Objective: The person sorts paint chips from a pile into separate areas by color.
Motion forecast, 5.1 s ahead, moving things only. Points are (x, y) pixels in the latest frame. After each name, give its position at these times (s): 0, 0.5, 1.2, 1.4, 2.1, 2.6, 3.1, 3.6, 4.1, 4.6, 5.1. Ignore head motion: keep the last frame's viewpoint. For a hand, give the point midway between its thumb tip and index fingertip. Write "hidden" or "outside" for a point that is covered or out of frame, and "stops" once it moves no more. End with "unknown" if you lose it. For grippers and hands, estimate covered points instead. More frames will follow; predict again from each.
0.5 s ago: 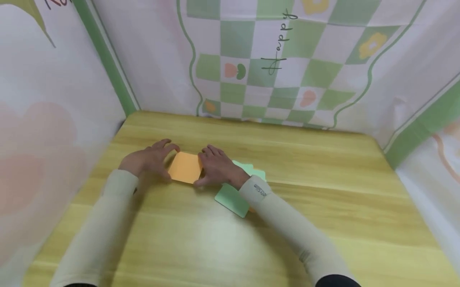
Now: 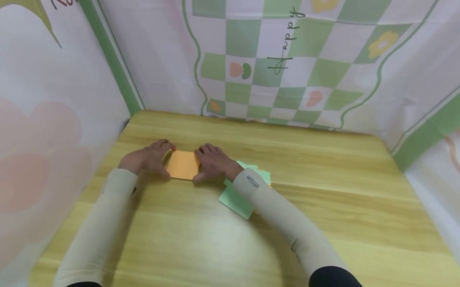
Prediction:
green square paint chip: (238, 201) (238, 201) (238, 201) (238, 201) (238, 201) (248, 201) (249, 200) (248, 199) (248, 199) (249, 200) (253, 199)
left hand: (182, 165) (184, 163) (185, 163) (188, 161) (228, 179) (243, 190) unknown
right hand: (205, 167) (205, 168) (206, 167) (211, 167) (248, 181) (266, 200) (269, 207) (268, 207) (268, 206) (269, 208) (273, 208)

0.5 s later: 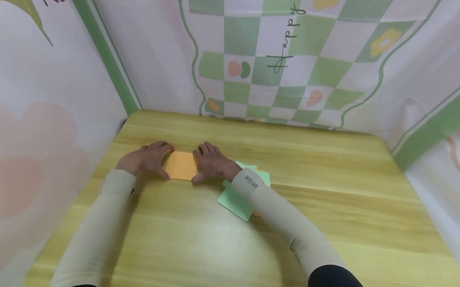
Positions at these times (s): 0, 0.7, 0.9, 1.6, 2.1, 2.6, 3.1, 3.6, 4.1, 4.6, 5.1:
green square paint chip: (237, 202) (237, 202) (237, 202) (237, 202) (247, 203) (249, 203) (248, 202) (247, 201) (248, 202) (253, 202) (272, 197)
left hand: (182, 164) (183, 164) (186, 162) (227, 180) (243, 191) unknown
right hand: (204, 169) (204, 168) (209, 168) (247, 183) (266, 202) (268, 209) (268, 209) (268, 208) (269, 209) (273, 209) (292, 201)

